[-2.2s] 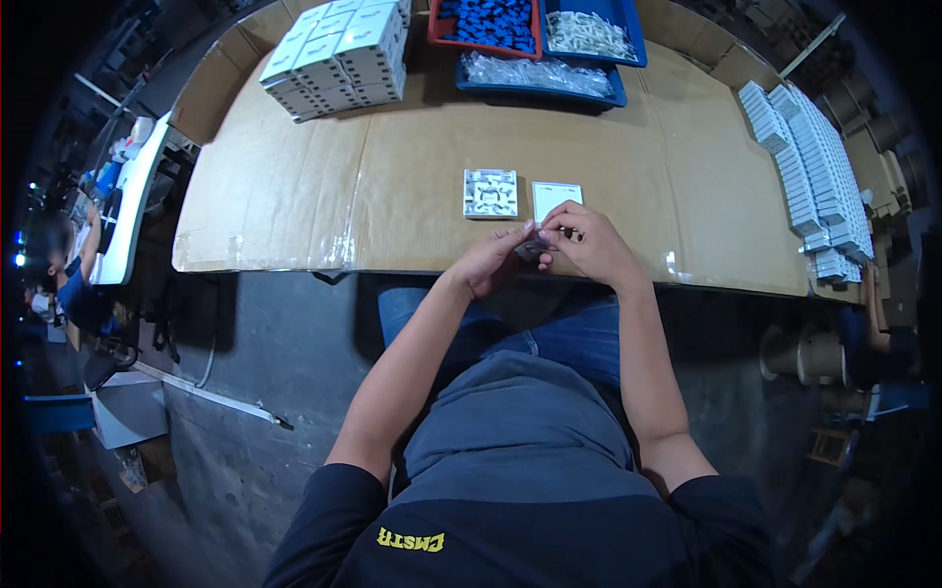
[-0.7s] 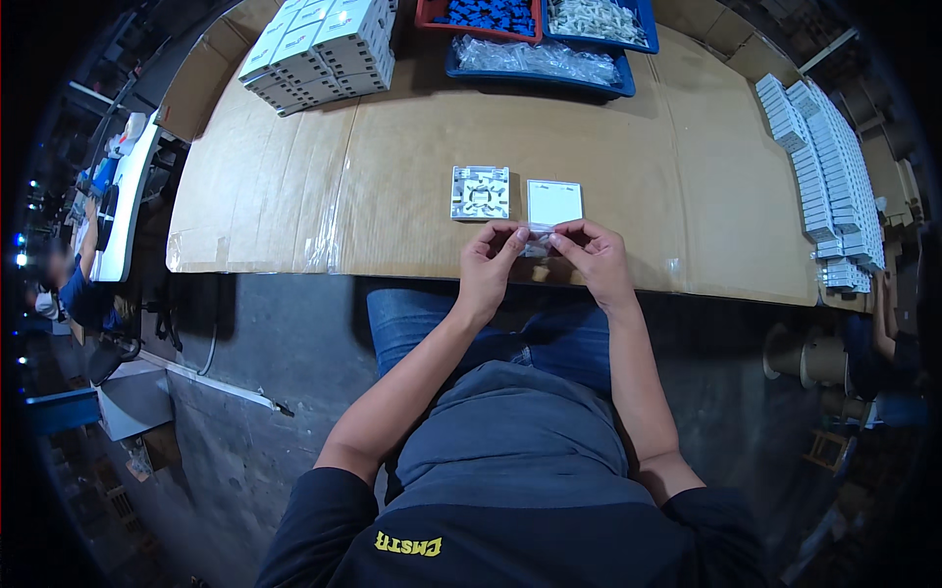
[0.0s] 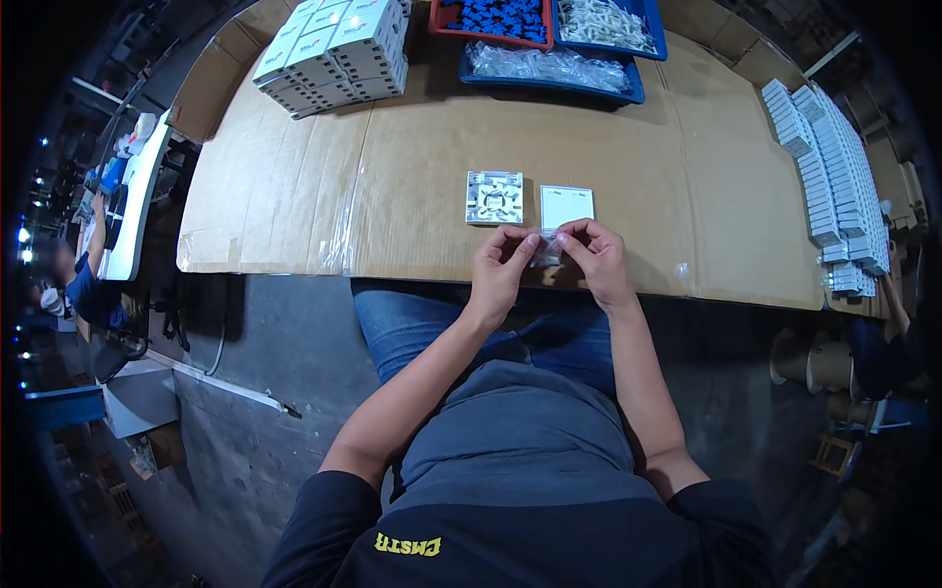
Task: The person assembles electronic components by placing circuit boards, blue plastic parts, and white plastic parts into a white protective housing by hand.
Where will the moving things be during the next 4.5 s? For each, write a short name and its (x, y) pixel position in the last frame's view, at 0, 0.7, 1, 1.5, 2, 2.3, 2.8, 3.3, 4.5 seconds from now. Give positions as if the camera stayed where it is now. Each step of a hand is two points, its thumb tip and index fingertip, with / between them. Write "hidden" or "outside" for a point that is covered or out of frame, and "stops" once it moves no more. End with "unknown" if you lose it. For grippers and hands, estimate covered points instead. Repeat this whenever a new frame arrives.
small clear plastic bag of parts: (548, 248) (547, 255) (547, 254) (546, 260) (546, 255) (550, 247) (543, 244) (550, 237) (533, 226)
left hand: (533, 239)/(536, 237) (538, 245)/(540, 240) (541, 246)/(543, 239) (542, 244)/(545, 242) (514, 221)/(544, 233) (520, 233)/(536, 230) (532, 242)/(532, 237) (537, 247)/(534, 238) (521, 238)/(518, 224)
right hand: (561, 238)/(558, 236) (558, 246)/(557, 244) (557, 243)/(555, 241) (556, 247)/(554, 245) (569, 246)/(564, 240) (569, 247)/(565, 241) (558, 257)/(559, 239) (555, 245)/(558, 219) (538, 238)/(538, 212)

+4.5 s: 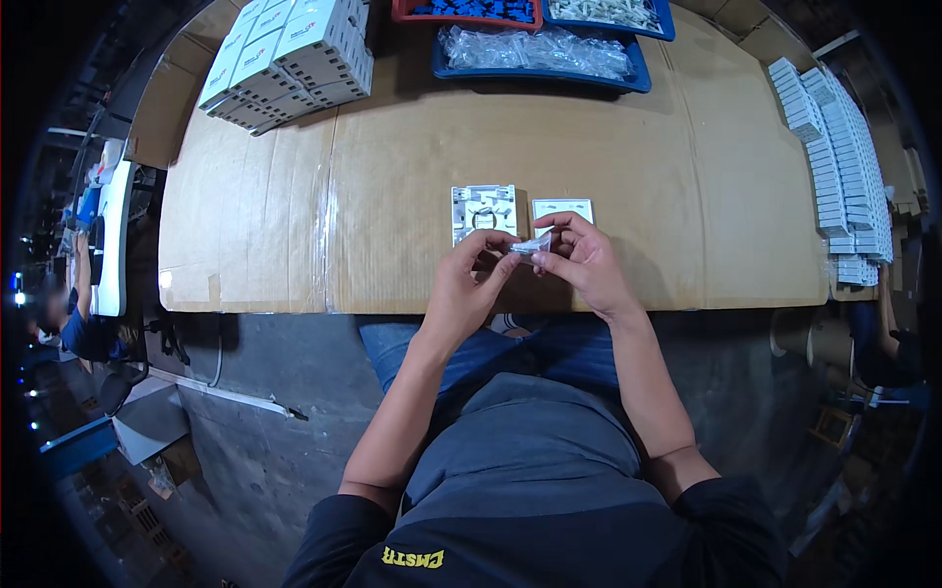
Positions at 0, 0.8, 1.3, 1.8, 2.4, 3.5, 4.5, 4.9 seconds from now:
small clear plastic bag of parts: (530, 245) (520, 256) (509, 256) (483, 225) (487, 233) (493, 229) stops
left hand: (517, 260)/(513, 242) (503, 267)/(501, 250) (495, 262)/(496, 248) (464, 222)/(465, 212) (472, 258)/(473, 231) (476, 258)/(481, 228) (493, 256)/(467, 202) (488, 256)/(459, 196)
right hand: (536, 260)/(535, 228) (534, 263)/(531, 239) (532, 254)/(527, 244) (503, 218)/(505, 207) (511, 229)/(513, 222) (521, 222)/(522, 222) (580, 236)/(581, 232) (574, 117)/(575, 109)

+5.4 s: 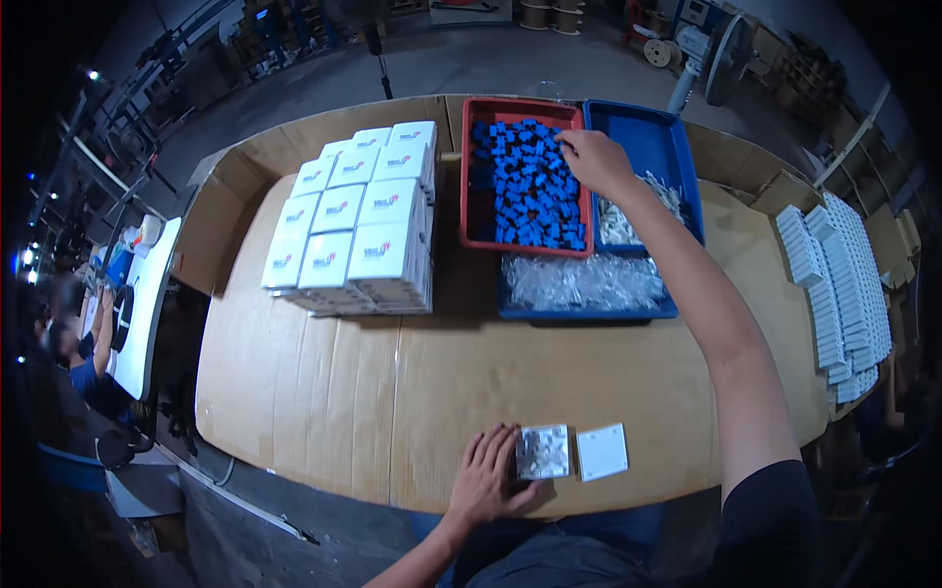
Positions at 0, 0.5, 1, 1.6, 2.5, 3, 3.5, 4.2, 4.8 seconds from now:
blue plastic connector: hidden hidden (558, 122) (604, 389) (525, 430) (524, 428) (523, 427) (525, 418) (526, 407)
left hand: (537, 482)/(512, 430) (539, 498)/(510, 450) (540, 492)/(506, 432) (538, 468)/(502, 412) (538, 466)/(513, 419) (540, 467)/(510, 419) (541, 467)/(512, 419) (535, 458)/(506, 416) (552, 454)/(505, 414)
right hand: (565, 146)/(560, 138) (534, 129)/(523, 120) (557, 134)/(556, 119) (619, 393)/(612, 376) (535, 434)/(530, 418) (532, 435)/(529, 420) (536, 437)/(530, 421) (582, 440)/(576, 411) (614, 445)/(617, 422)

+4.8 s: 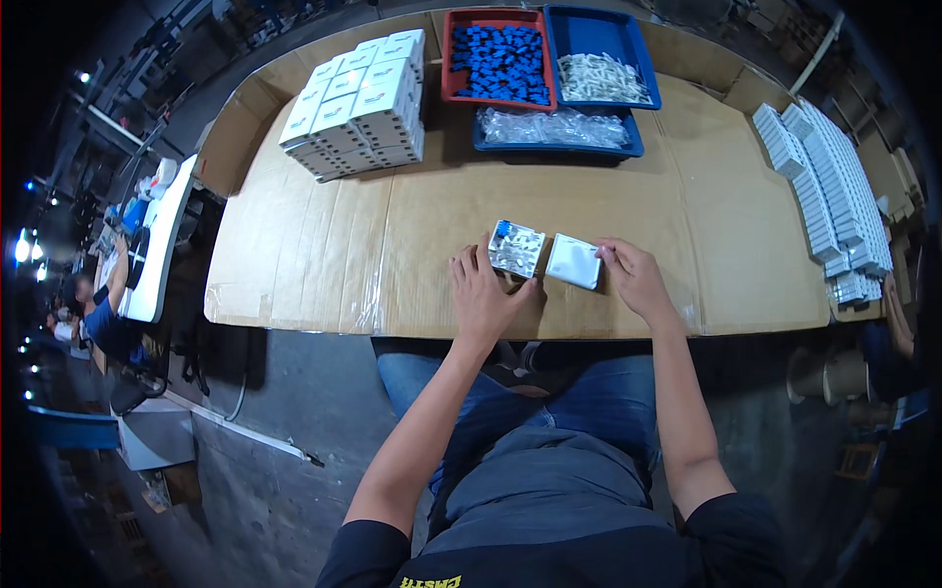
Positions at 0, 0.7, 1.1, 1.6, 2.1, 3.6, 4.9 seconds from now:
small clear plastic bag of parts: (515, 253) (503, 295) (519, 311) (541, 321) (542, 324) hidden hidden
white square housing base: (515, 248) (503, 297) (519, 316) (543, 327) (544, 329) (547, 344) (538, 340)
white square housing lid: (574, 262) (598, 282) (595, 271) (566, 280) (535, 294) (527, 321) (528, 343)
blue plastic connector: (502, 229) (532, 300) (545, 333) (573, 339) (576, 340) (575, 356) hidden
left hand: (532, 284)/(482, 236) (458, 289)/(488, 265) (480, 291)/(535, 281) (499, 300)/(562, 298) (500, 305)/(559, 303) (507, 311)/(556, 309) (532, 319)/(541, 300)
right hand: (592, 271)/(595, 253) (610, 265)/(614, 263) (584, 295)/(588, 254) (590, 265)/(546, 255) (559, 301)/(531, 284) (537, 326)/(522, 315) (547, 355)/(557, 294)

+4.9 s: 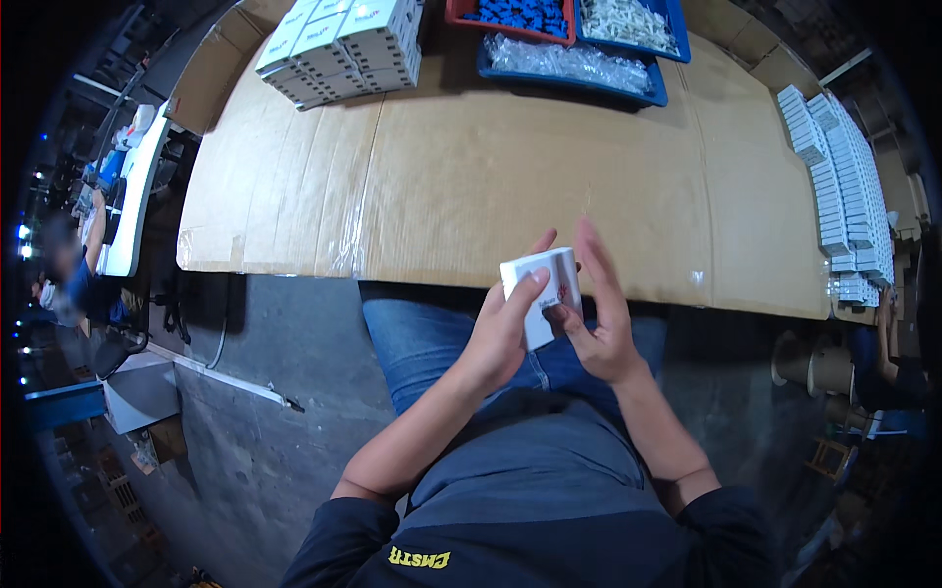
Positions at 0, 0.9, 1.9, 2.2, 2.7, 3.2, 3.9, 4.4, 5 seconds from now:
white square housing base: (545, 295) (569, 278) (587, 334) (578, 316) (578, 303) (541, 244) (630, 222) (621, 255) (793, 212)
white square housing lid: (533, 298) (570, 292) (583, 351) (576, 330) (577, 315) (606, 275) (637, 228) (619, 257) hidden
left hand: (539, 271)/(548, 248) (553, 309)/(535, 269) (571, 363)/(561, 315) (565, 345)/(555, 294) (550, 325)/(539, 283) (514, 260)/(525, 252) (542, 296)/(551, 255) (547, 287)/(550, 256) (643, 262)/(651, 231)
right hand: (553, 314)/(570, 244) (600, 295)/(620, 240) (595, 366)/(615, 326) (585, 343)/(600, 306) (585, 331)/(600, 291) (589, 253)/(590, 219) (601, 259)/(650, 188) (639, 256)/(613, 223) (772, 220)/(806, 209)

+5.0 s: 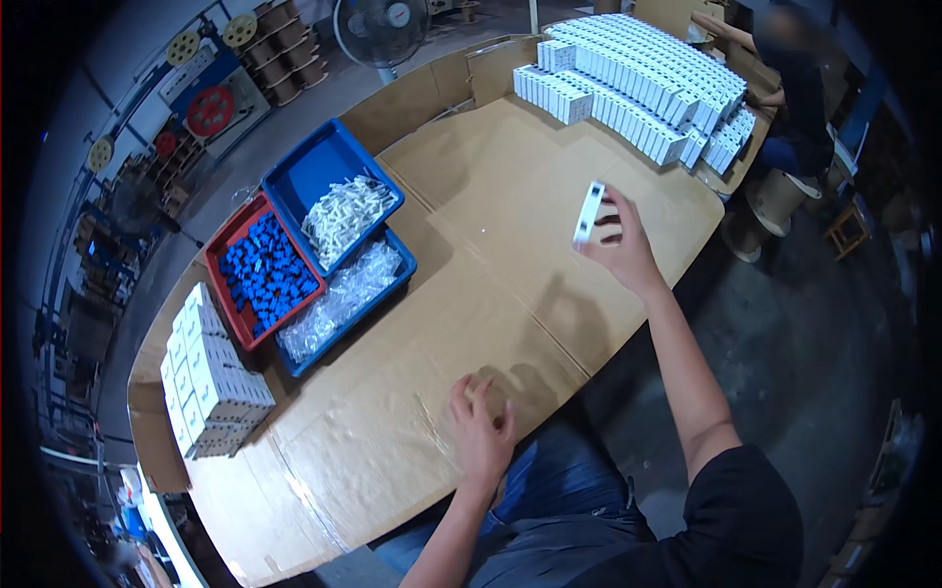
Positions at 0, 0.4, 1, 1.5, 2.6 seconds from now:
white square housing base: (590, 213) (596, 96) (582, 64) (577, 64) hidden
left hand: (505, 404)/(488, 380) (549, 369)/(521, 346) (564, 388)/(525, 359) (564, 394)/(531, 362) (563, 364)/(526, 335)
right hand: (577, 249)/(600, 192) (580, 105)/(613, 86) (565, 68)/(597, 55) (564, 70)/(586, 61) (530, 290)/(524, 262)

